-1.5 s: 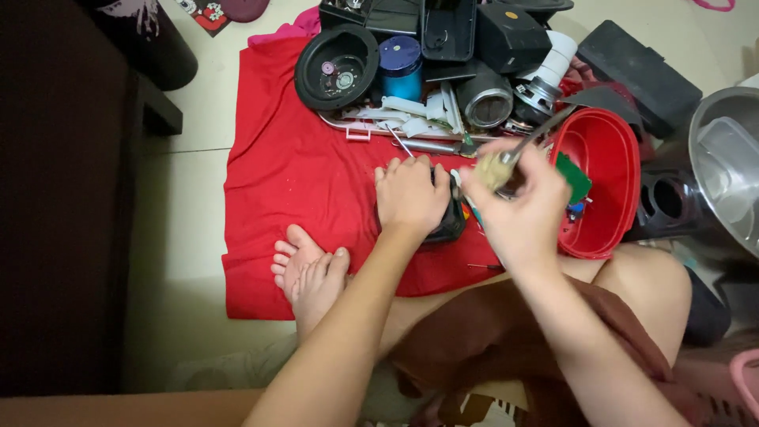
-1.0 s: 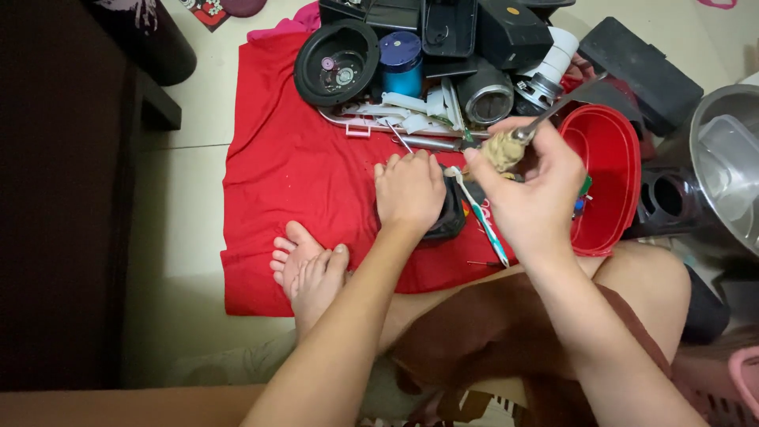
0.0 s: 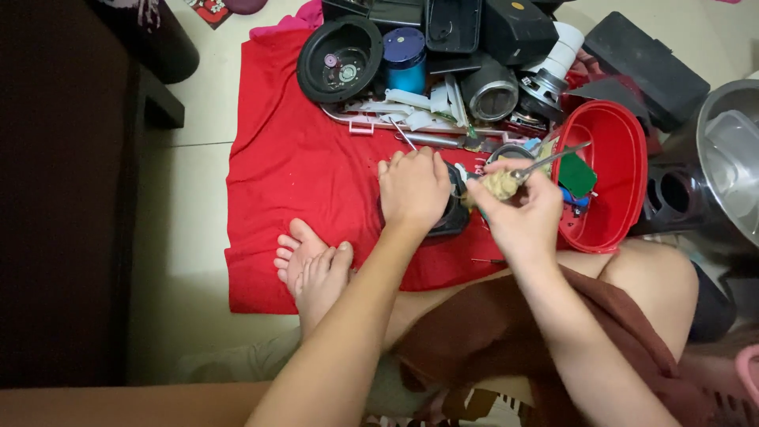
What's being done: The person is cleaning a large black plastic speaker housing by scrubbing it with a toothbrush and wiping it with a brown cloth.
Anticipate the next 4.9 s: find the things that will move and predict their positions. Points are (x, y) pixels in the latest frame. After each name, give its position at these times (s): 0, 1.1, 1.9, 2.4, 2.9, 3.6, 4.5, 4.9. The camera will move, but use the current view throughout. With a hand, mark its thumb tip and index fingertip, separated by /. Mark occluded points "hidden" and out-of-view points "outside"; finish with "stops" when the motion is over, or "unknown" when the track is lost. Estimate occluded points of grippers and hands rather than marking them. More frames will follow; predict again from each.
screwdriver with beige wrapped handle: (515, 177) (454, 135) (431, 140) (437, 138) (444, 146) (456, 150) (454, 140) (474, 144)
left hand: (435, 155)/(432, 169) (408, 142)/(402, 134) (402, 138)/(404, 143) (401, 137)/(407, 145) (402, 138)/(407, 144) (404, 134)/(406, 149) stops
right hand: (466, 186)/(484, 170) (427, 147)/(428, 129) (401, 147)/(404, 128) (413, 137)/(413, 120) (422, 147)/(421, 137) (432, 129)/(429, 124) (428, 132)/(427, 124) (446, 132)/(444, 124)

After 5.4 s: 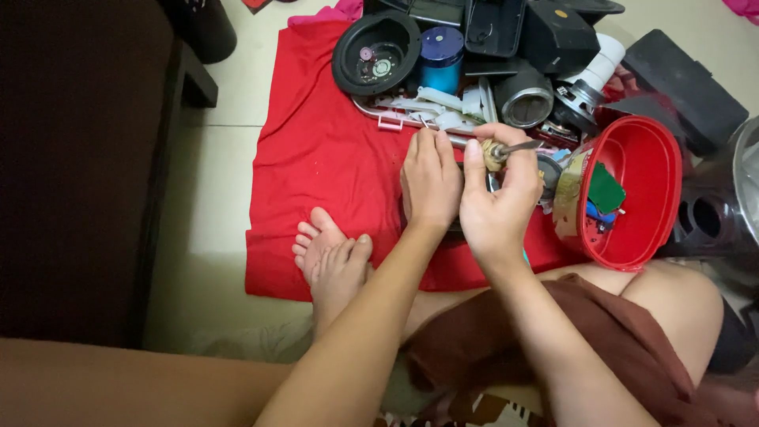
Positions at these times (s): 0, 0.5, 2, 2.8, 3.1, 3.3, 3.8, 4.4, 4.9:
screwdriver with beige wrapped handle: (498, 152) (516, 146) (500, 187) (482, 190) (475, 185) (490, 178) (500, 171) (503, 171) (493, 175)
large black plastic speaker housing: (458, 206) (462, 202) (457, 202) (445, 202) (441, 203) (446, 204) stops
left hand: (442, 133)/(442, 146) (442, 134)/(443, 147) (434, 132)/(441, 152) (420, 127)/(438, 148) (422, 127)/(438, 148) (425, 124)/(438, 146) (430, 126)/(441, 148) stops
right hand: (472, 138)/(472, 129) (490, 132)/(488, 123) (471, 182)/(470, 179) (452, 184)/(453, 181) (446, 180)/(445, 176) (461, 168)/(459, 168) (478, 153)/(474, 161) (495, 154)/(490, 163) (468, 159)/(471, 167)

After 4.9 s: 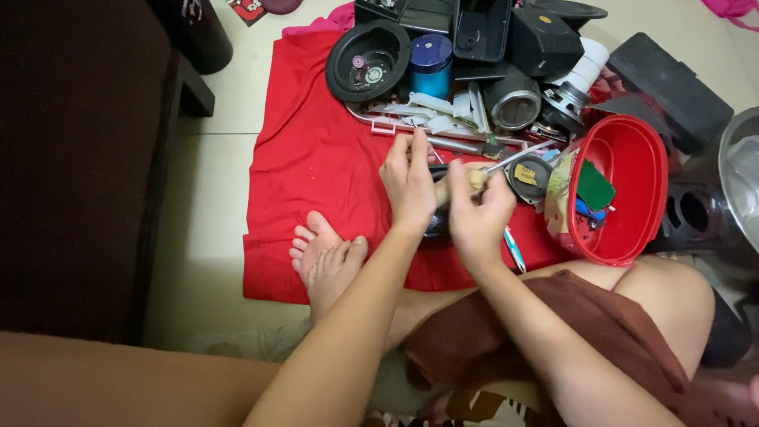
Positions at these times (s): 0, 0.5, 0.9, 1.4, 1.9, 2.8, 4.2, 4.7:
screwdriver with beige wrapped handle: (480, 176) (496, 167) (503, 165) (505, 168) (534, 173) (529, 205) stops
large black plastic speaker housing: (440, 205) (445, 205) (450, 204) (452, 206) (456, 204) (452, 206) (430, 200) (430, 200)
left hand: (419, 132)/(429, 154) (421, 130)/(431, 152) (424, 130)/(433, 152) (422, 129)/(433, 152) (424, 130)/(433, 151) (440, 151)/(434, 155) (533, 161)/(476, 112) (504, 148)/(451, 111)
right hand: (456, 161)/(459, 169) (479, 151)/(477, 163) (474, 152)/(474, 163) (480, 154)/(479, 168) (505, 157)/(504, 165) (509, 201)/(521, 199) (524, 216)/(521, 210) (526, 220)/(521, 214)

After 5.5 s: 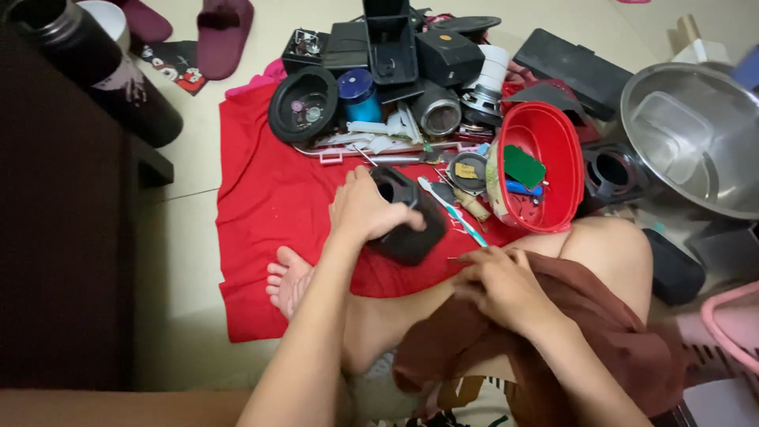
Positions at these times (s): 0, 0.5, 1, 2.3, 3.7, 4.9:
large black plastic speaker housing: (403, 218) (441, 230) (488, 276) (546, 201) (518, 225) (424, 149)
brown cloth: (536, 323) (546, 319) (544, 273) (577, 286) (545, 279) (542, 267)
left hand: (421, 232)/(370, 183) (453, 226)/(394, 200) (514, 278)/(507, 211) (576, 251)/(484, 177) (520, 284)/(501, 175) (469, 174)/(370, 135)
right hand: (462, 297)/(462, 292) (449, 329)/(457, 319) (553, 215)/(534, 216) (610, 193)/(577, 178) (534, 180)/(516, 161) (570, 208)/(565, 207)

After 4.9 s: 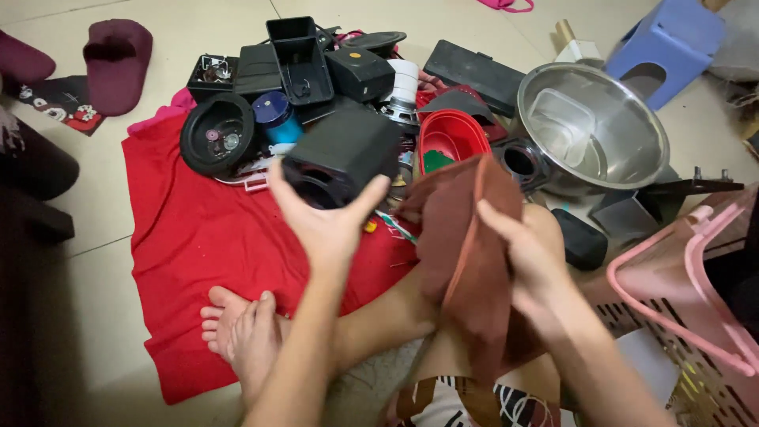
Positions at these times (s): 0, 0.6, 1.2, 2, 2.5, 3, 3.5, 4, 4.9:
large black plastic speaker housing: (342, 159) (322, 148) (439, 179) (472, 225) (603, 164) (623, 201) (619, 210) (610, 213) (606, 205)
brown cloth: (472, 259) (406, 280) (500, 305) (511, 338) (493, 308) (491, 287) (510, 299) (501, 299) (498, 292)
red oval plastic tub: (453, 154) (453, 154) (453, 154) (453, 154) (453, 154) (453, 154) (453, 154) (453, 154) (467, 170)
left hand: (393, 179)/(291, 149) (354, 153)/(260, 144) (443, 201)/(371, 147) (468, 268)/(476, 170) (493, 288)/(497, 254) (596, 315)/(597, 306) (543, 297)/(546, 277) (520, 294)/(524, 268) (453, 208)/(422, 201)
right hand: (487, 201)/(483, 201) (476, 299)/(486, 292) (574, 304)/(593, 277) (453, 281)/(479, 170) (553, 202)/(667, 155) (579, 222)/(671, 206) (575, 225)/(683, 209) (572, 225)/(667, 208) (564, 206)/(641, 210)

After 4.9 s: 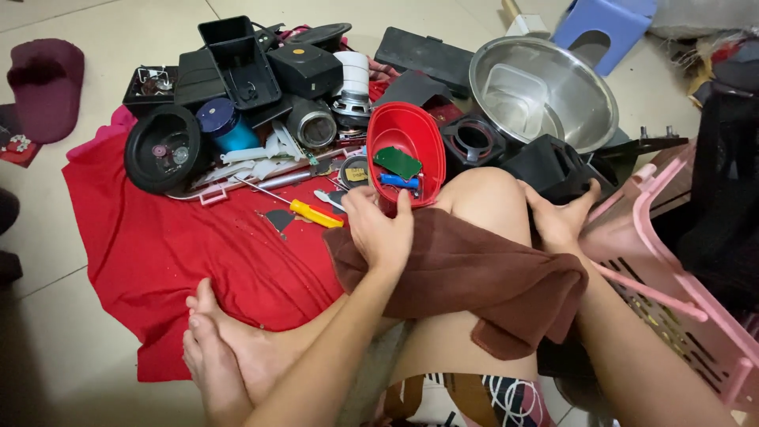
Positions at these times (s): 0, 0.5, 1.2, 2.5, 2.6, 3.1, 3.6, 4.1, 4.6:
large black plastic speaker housing: (550, 172) (542, 172) (541, 180) (533, 189) stops
brown cloth: (465, 273) (465, 273) (465, 273) (486, 252) (483, 251) (464, 240) (475, 234) (454, 330) (443, 337)
left hand: (406, 195)/(374, 192) (388, 195)/(367, 185) (387, 185)/(368, 183) (465, 279)/(445, 234) (432, 307)/(438, 237) (430, 275)/(434, 260) (411, 255)/(405, 244) (429, 293)/(435, 230) (440, 256)/(426, 243)
right hand: (514, 178)/(586, 173) (515, 173)/(571, 184) (566, 183)/(569, 188) (546, 244)/(555, 239) (558, 252)/(565, 220) (461, 303)/(475, 256) (561, 248)/(534, 199) (497, 276)/(494, 240) (506, 235)/(500, 217)

